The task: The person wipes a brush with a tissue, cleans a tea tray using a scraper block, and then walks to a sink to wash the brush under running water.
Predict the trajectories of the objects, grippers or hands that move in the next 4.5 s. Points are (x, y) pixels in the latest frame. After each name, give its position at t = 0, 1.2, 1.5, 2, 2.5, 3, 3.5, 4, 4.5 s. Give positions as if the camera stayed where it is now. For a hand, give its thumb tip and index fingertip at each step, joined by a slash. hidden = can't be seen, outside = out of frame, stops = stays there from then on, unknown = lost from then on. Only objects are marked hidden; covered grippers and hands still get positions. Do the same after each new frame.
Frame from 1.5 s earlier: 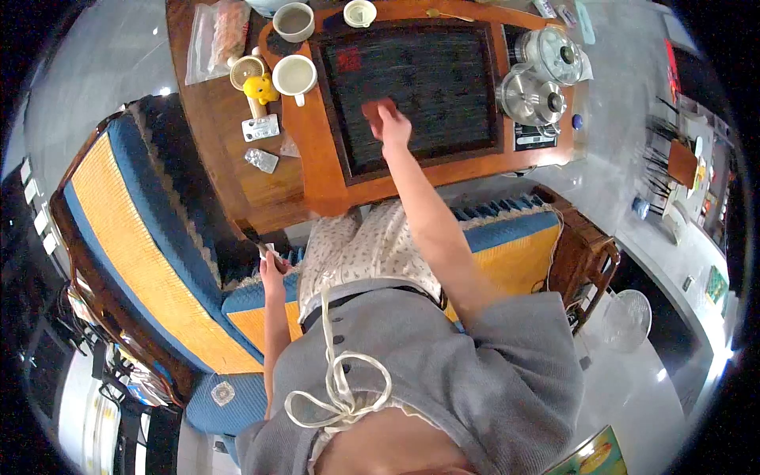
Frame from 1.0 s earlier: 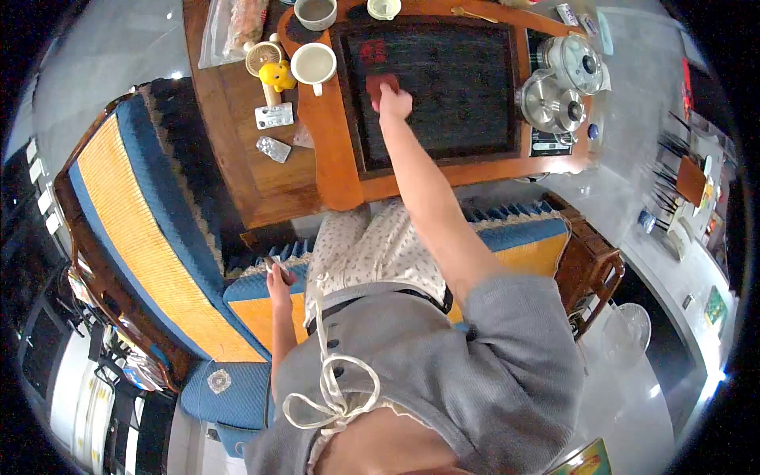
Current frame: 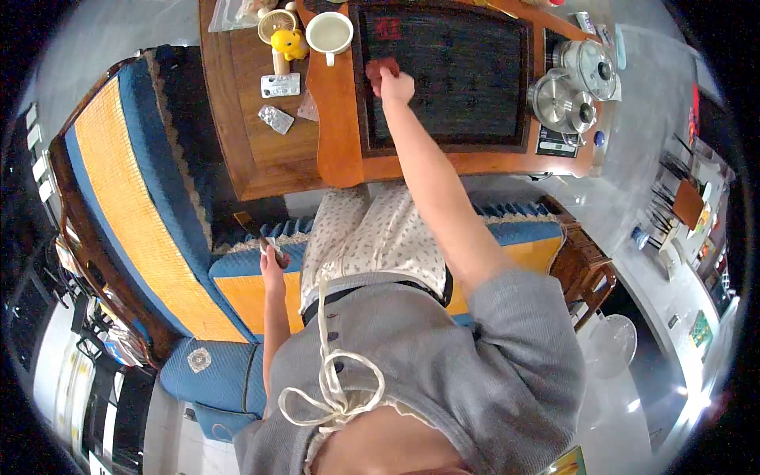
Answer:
reddish-brown scraper block: (380, 71) (414, 129) (459, 129) (506, 131) (507, 126) (389, 115) (398, 119) (465, 119) (519, 129)
wooden-handled brush: (258, 236) (310, 244) (338, 241) (362, 241) (344, 234) (300, 258) (299, 252) (328, 249) (357, 247)
crumpled white tissue: (267, 243) (322, 249) (347, 246) (370, 244) (354, 238) (311, 262) (311, 258) (339, 255) (368, 256)
left hand: (268, 245)/(274, 246) (323, 254)/(329, 259) (349, 251)/(354, 255) (371, 247)/(375, 249) (355, 242)/(360, 245) (309, 264)/(316, 266) (311, 261)/(317, 262) (339, 257)/(346, 264) (366, 251)/(371, 255)
right hand: (382, 68)/(383, 76) (415, 129)/(424, 129) (462, 129)/(469, 128) (509, 130)/(515, 130) (513, 124)/(508, 126) (387, 113)/(393, 112) (396, 117)/(406, 111) (465, 118)/(474, 112) (517, 129)/(525, 124)

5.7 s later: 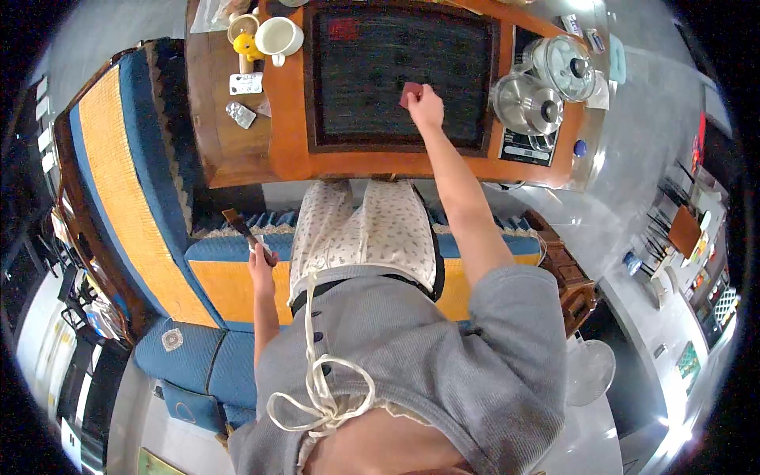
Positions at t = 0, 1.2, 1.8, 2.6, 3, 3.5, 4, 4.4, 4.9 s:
reddish-brown scraper block: (411, 94) (329, 63) (437, 79) (475, 107) (475, 38) (473, 63) (469, 106) (465, 138) (454, 41)
wooden-handled brush: (247, 234) (249, 233) (248, 219) (261, 212) (250, 212) (252, 165) (251, 189) (249, 190) (241, 190)
crumpled white tissue: (256, 243) (259, 243) (256, 227) (268, 217) (258, 219) (258, 174) (258, 197) (257, 200) (248, 199)
left hand: (256, 245)/(264, 247) (260, 244)/(267, 249) (254, 225)/(261, 230) (271, 220)/(274, 226) (255, 218)/(260, 225) (257, 177)/(262, 181) (258, 202)/(261, 206) (256, 202)/(259, 205) (245, 200)/(251, 204)
right hand: (409, 92)/(421, 92) (326, 64)/(336, 64) (437, 75)/(446, 80) (478, 105)/(481, 104) (481, 35)/(480, 39) (479, 62)/(481, 69) (474, 103)/(481, 115) (470, 135)/(471, 140) (457, 36)/(458, 40)

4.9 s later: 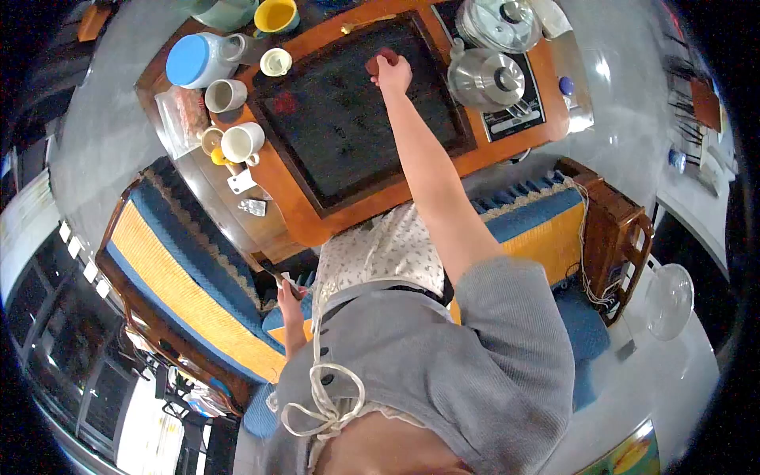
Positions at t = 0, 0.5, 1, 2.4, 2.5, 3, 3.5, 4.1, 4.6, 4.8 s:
reddish-brown scraper block: (381, 62) (397, 81) (424, 132) (432, 152) (433, 152) (435, 158) (391, 255) (344, 247) (287, 119) (275, 115)
wooden-handled brush: (277, 273) (276, 267) (281, 276) (274, 278) (275, 278) (276, 281) (280, 272) (303, 289) (308, 303) (307, 301)
crumpled white tissue: (285, 278) (284, 272) (288, 280) (283, 283) (283, 284) (284, 286) (288, 278) (309, 291) (318, 308) (317, 306)
left hand: (282, 280)/(290, 280) (283, 275)/(290, 277) (290, 283)/(295, 284) (280, 285)/(288, 287) (281, 285)/(289, 287) (285, 289)/(289, 290) (287, 279)/(294, 280) (307, 292)/(315, 291) (317, 308)/(327, 309) (316, 305)/(325, 306)
right hand: (380, 56)/(385, 58) (398, 76)/(404, 79) (427, 129)/(436, 131) (434, 148)/(440, 151) (435, 150)/(440, 152) (437, 150)/(442, 152) (403, 252)/(398, 260) (362, 246)/(353, 248) (278, 120)/(287, 111) (267, 118)/(274, 114)

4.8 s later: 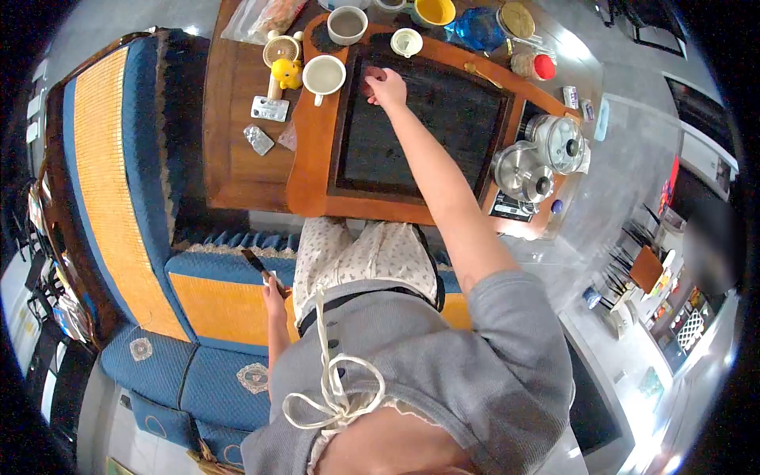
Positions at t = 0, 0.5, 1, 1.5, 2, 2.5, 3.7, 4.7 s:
reddish-brown scraper block: (374, 81) (429, 102) (468, 174) (459, 177) (377, 109) (424, 137) (473, 191) (414, 153)
wooden-handled brush: (261, 267) (261, 244) (275, 247) (274, 250) (251, 274) (268, 258) (310, 278) (260, 264)
crumpled white tissue: (270, 277) (270, 248) (281, 251) (282, 256) (260, 286) (275, 266) (316, 284) (267, 273)
left hand: (271, 276)/(277, 281) (269, 257)/(275, 260) (281, 253)/(286, 260) (283, 258)/(285, 266) (261, 287)/(267, 290) (277, 268)/(279, 273) (319, 285)/(320, 292) (269, 277)/(273, 282)
right hand: (367, 77)/(372, 79) (429, 97)/(434, 97) (472, 171)/(474, 176) (461, 173)/(461, 174) (376, 110)/(382, 112) (424, 135)/(429, 139) (476, 189)/(477, 192) (413, 154)/(418, 156)

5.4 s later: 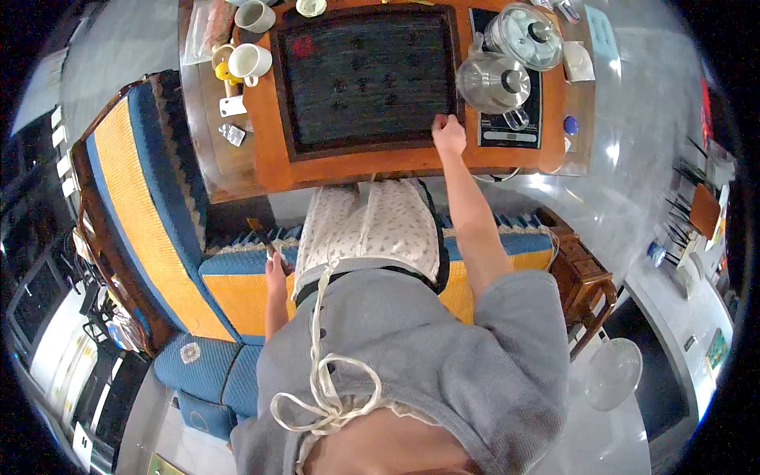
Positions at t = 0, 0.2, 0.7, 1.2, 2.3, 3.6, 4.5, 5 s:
reddish-brown scraper block: (441, 121) (455, 120) (310, 122) (397, 120) (422, 128) (356, 24) (277, 99) (280, 111)
wooden-handled brush: (267, 243) (269, 242) (256, 255) (263, 251) (269, 247) (264, 237) (238, 108) (243, 106)
crumpled white tissue: (274, 248) (278, 249) (265, 264) (272, 259) (275, 254) (272, 247) (256, 118) (253, 109)
left hand: (275, 252)/(280, 260) (277, 249)/(282, 257) (266, 264)/(273, 269) (271, 259)/(277, 263) (277, 255)/(282, 261) (274, 245)/(280, 252) (240, 126)/(257, 116) (248, 124)/(263, 118)
right hand: (438, 120)/(447, 123) (447, 118)/(455, 121) (308, 127)/(316, 121) (395, 119)/(408, 110) (422, 126)/(423, 123) (356, 23)/(362, 25) (287, 90)/(289, 92) (274, 105)/(290, 100)

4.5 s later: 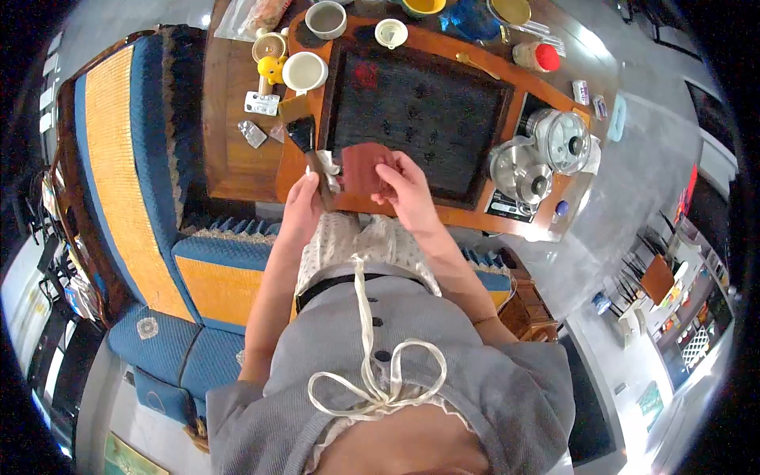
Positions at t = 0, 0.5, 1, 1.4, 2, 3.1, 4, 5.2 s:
reddish-brown scraper block: (366, 167) (369, 185) (368, 181) (374, 166) (414, 110) (366, 133) (457, 141) (429, 47)
wooden-handled brush: (310, 151) (326, 160) (328, 167) (339, 177) (325, 175) (336, 130) (313, 148) (283, 159)
crumpled white tissue: (329, 170) (337, 168) (337, 175) (355, 195) (343, 190) (354, 165) (333, 166) (301, 166)
left hand: (311, 174)/(329, 166) (330, 184)/(345, 181) (336, 193)/(349, 191) (341, 203)/(356, 202) (324, 193)/(345, 188) (336, 157)/(352, 152) (307, 171)/(334, 155) (283, 176)/(298, 160)
right hand: (382, 166)/(378, 163) (366, 178)/(380, 175) (364, 170)/(377, 169) (373, 158)/(382, 156) (426, 107)/(426, 106) (375, 129)/(370, 128) (441, 143)/(426, 122) (435, 44)/(437, 46)

